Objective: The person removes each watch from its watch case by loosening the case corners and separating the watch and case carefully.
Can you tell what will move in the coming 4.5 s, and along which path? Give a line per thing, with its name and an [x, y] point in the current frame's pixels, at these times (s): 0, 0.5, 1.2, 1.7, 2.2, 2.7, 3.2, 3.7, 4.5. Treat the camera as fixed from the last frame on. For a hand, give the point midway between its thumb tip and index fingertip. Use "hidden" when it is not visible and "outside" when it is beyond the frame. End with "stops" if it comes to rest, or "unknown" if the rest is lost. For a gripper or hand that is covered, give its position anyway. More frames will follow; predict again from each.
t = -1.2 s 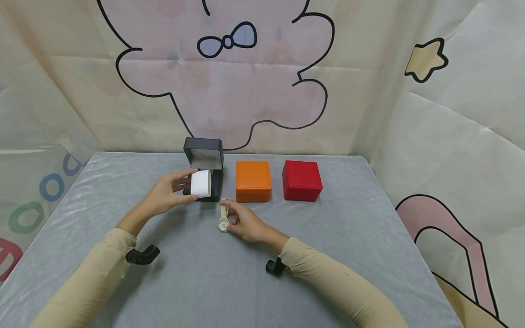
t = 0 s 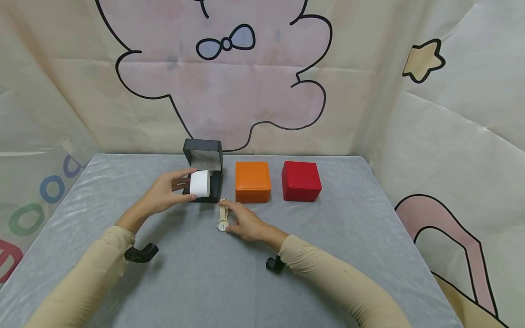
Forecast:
right hand: [223, 217] [224, 218] [226, 216] [229, 213] [238, 212] [243, 215] [248, 214] [250, 214] [262, 211]

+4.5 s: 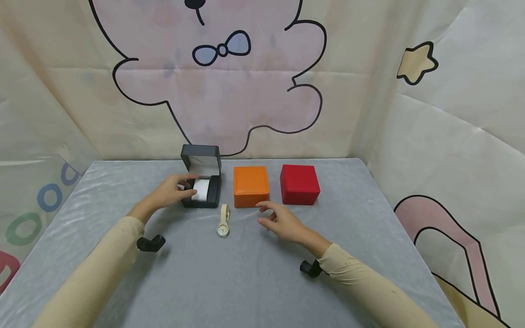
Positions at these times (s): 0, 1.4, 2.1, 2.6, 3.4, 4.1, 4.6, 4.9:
left hand: [200, 184] [240, 184] [249, 183] [249, 184] [249, 176] [249, 166] [245, 155] [240, 154]
right hand: [260, 215] [270, 197] [262, 190] [261, 191] [261, 195] [263, 191] stops

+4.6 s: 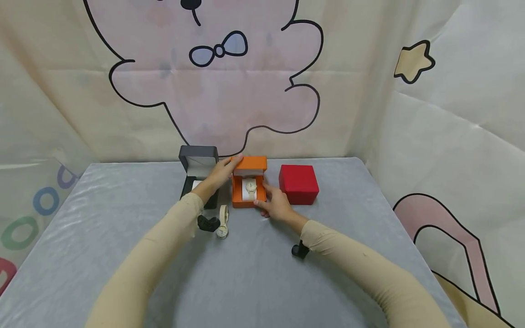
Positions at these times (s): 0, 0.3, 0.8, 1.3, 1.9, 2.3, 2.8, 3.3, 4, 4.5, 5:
left hand: [243, 155] [238, 155] [235, 162] [233, 170] [237, 176] [248, 184] [250, 187] [250, 186] [250, 187] [250, 183] [245, 183]

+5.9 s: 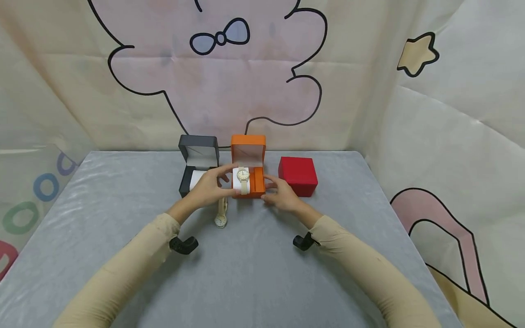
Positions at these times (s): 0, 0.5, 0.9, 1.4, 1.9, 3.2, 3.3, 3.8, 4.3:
cream-strap wristwatch: [244, 178] [246, 184] [247, 188] [255, 191] stops
white watch cushion: [240, 181] [242, 188] [244, 192] stops
left hand: [242, 179] [244, 185] [247, 190] stops
right hand: [266, 187] [262, 182] [254, 191] [255, 194] [249, 193] stops

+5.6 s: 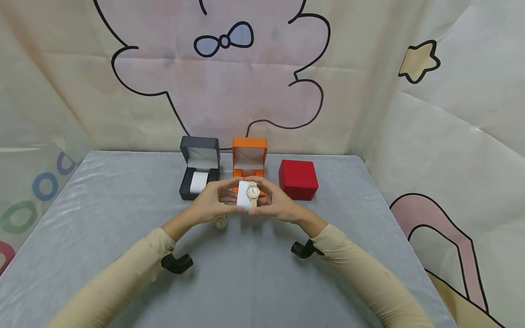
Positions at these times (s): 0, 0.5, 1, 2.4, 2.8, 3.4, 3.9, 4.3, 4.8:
cream-strap wristwatch: [253, 194] [254, 192] [254, 191] [254, 193] [255, 193] [263, 201] [267, 198] [269, 198] [274, 197]
left hand: [246, 194] [244, 192] [245, 191] [243, 191] [244, 191] [241, 185] stops
right hand: [249, 196] [250, 194] [249, 191] [252, 183] [252, 181] [260, 180] [263, 181] [269, 182] [276, 183]

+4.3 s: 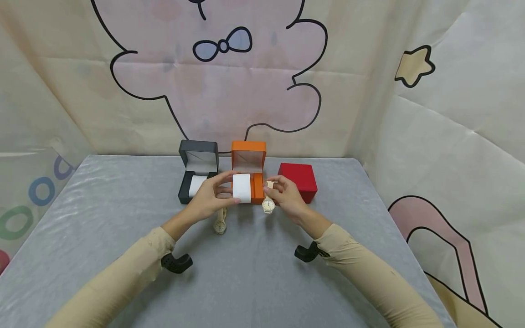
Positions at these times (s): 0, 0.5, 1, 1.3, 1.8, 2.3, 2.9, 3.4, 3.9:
cream-strap wristwatch: [268, 201] [273, 200] [272, 203] [270, 200] [271, 204] [273, 209] [273, 215] [274, 219] [273, 220]
right hand: [268, 185] [275, 186] [272, 189] [272, 187] [273, 191] [275, 196] [275, 202] [276, 207] [274, 209]

